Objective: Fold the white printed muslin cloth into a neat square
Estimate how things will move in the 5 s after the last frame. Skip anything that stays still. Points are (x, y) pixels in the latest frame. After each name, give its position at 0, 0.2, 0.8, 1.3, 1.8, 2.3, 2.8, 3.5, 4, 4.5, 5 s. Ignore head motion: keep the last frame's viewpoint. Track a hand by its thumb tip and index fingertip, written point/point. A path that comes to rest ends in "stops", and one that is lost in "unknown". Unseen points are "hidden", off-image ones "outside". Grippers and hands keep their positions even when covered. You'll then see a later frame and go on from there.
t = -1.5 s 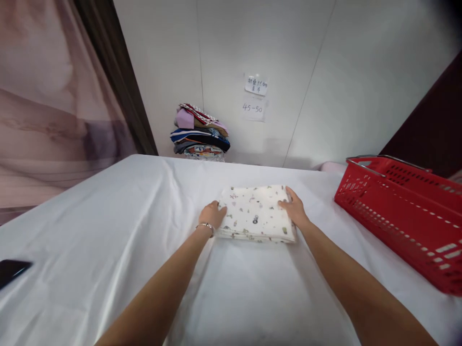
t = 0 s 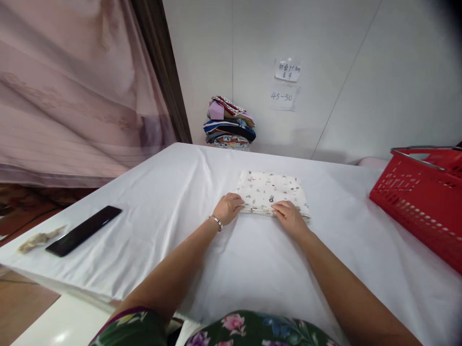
left hand: (243, 206)/(245, 205) (243, 205)/(245, 207) (258, 211)/(257, 198) (257, 212)/(257, 199) (255, 214)/(256, 200) (255, 215)/(257, 200) (255, 215)/(256, 200) (250, 208)/(251, 200) (258, 195)/(257, 188) (263, 186)/(257, 179) (259, 184)/(253, 176)
right hand: (275, 210)/(270, 209) (276, 210)/(270, 208) (298, 203)/(294, 200) (305, 208)/(307, 200) (307, 209)/(306, 202) (304, 207)/(303, 197) (287, 216)/(289, 203) (289, 216)/(289, 204) (282, 195)/(284, 186) (283, 199)/(286, 190) (278, 183)/(283, 175)

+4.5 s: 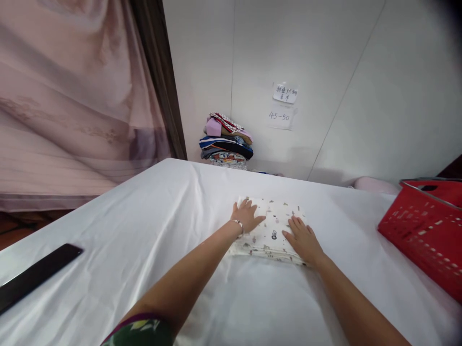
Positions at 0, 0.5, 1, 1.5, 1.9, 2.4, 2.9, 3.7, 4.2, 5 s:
left hand: (263, 218)/(257, 208) (259, 214)/(252, 202) (244, 221)/(245, 211) (233, 246)/(231, 238) (232, 246)/(233, 237) (233, 246)/(233, 234) (234, 245)/(233, 235) (233, 248)/(233, 234) (231, 243)/(231, 232) (240, 254)/(233, 255)
right hand: (286, 233)/(289, 221) (280, 213)/(285, 203) (282, 214)/(287, 205) (261, 226)/(257, 222) (239, 242)/(236, 241) (239, 243)/(236, 242) (241, 242)/(237, 243) (240, 244)/(236, 243) (240, 245)/(238, 242) (248, 234)/(247, 233)

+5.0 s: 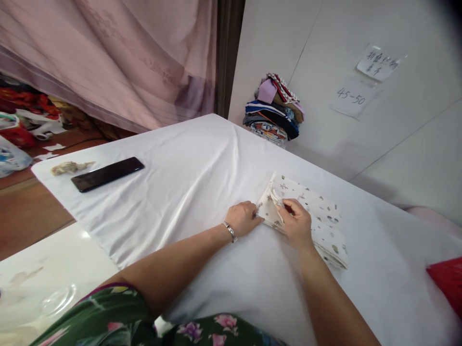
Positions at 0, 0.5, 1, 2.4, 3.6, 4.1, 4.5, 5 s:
left hand: (262, 220)/(255, 218) (262, 215)/(258, 217) (262, 214)/(258, 217) (258, 215)/(260, 212) (261, 213)/(267, 211) (263, 212)/(266, 213) (260, 212)/(261, 201) (262, 211)/(257, 210)
right hand: (280, 207)/(277, 205) (277, 209)/(274, 206) (274, 215)/(266, 210) (272, 213)/(266, 209) (274, 212)/(270, 207) (275, 212)/(268, 207) (268, 218)/(264, 207) (276, 210)/(273, 202)

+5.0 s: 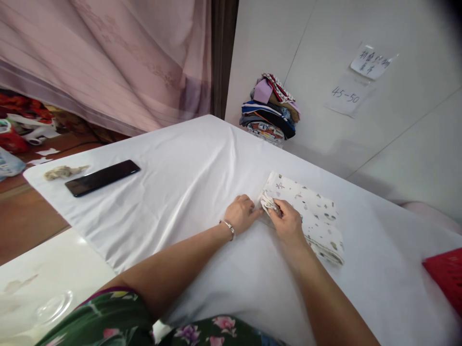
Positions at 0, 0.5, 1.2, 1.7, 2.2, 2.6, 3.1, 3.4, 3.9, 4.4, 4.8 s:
white printed muslin cloth: (301, 211) (302, 214) (302, 215) (301, 216) (298, 218) (299, 218) (299, 219) (297, 218) (292, 215) (294, 217) (293, 219)
left hand: (260, 211)/(254, 209) (260, 213)/(255, 211) (262, 209)/(258, 201) (260, 205)/(260, 200) (255, 209)/(258, 200) (255, 208)/(258, 200) (264, 205)/(256, 199) (258, 204)/(250, 201) (250, 208)/(245, 201) (252, 208)/(245, 204) (254, 208)/(248, 214)
right hand: (274, 209)/(270, 202) (275, 209)/(272, 201) (273, 210)/(266, 203) (271, 212)/(266, 200) (272, 211)/(269, 201) (272, 211)/(270, 201) (265, 214)/(259, 206) (259, 221)/(253, 210) (339, 262)/(333, 253) (331, 249)/(327, 259) (332, 253)/(322, 248)

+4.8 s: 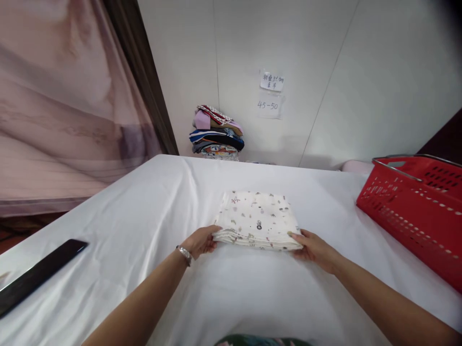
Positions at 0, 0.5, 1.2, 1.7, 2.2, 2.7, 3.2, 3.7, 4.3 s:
white printed muslin cloth: (257, 220) (267, 208) (252, 201) (251, 204) stops
left hand: (222, 227)/(220, 235) (217, 189)/(219, 188) (221, 211)/(217, 210) (220, 215)/(217, 206) (248, 226)/(246, 209) (231, 227)/(231, 214) (220, 217)/(216, 221) (216, 218)/(213, 223) (220, 219)/(231, 204)
right hand: (292, 233)/(289, 232) (315, 199)/(306, 192) (283, 211)/(282, 208) (284, 217)/(282, 215) (265, 231)/(259, 217) (269, 235)/(263, 220) (270, 235)/(265, 220) (274, 233)/(268, 220) (275, 231)/(268, 220)

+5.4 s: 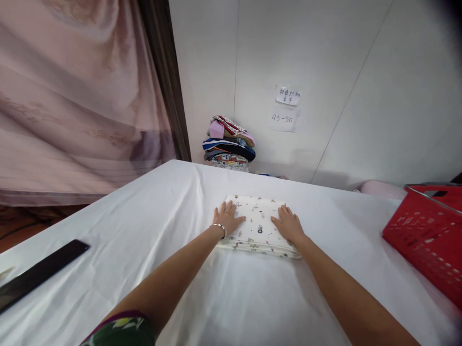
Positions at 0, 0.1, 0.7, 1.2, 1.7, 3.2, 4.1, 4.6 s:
white printed muslin cloth: (258, 224) (258, 224) (259, 225) (258, 224) (260, 224) (271, 259) (267, 247) (266, 247)
left hand: (246, 215)/(236, 203) (251, 207)/(242, 195) (250, 205)/(242, 195) (235, 225)/(229, 210) (231, 250)/(244, 236) (222, 225)/(229, 206) (241, 209)/(241, 206) (250, 212)/(249, 211)
right hand: (273, 217)/(278, 208) (270, 211)/(277, 202) (269, 208)/(275, 200) (288, 241)/(289, 228) (297, 259)/(283, 245) (330, 218)/(316, 192) (295, 219)/(295, 212) (284, 214)/(282, 217)

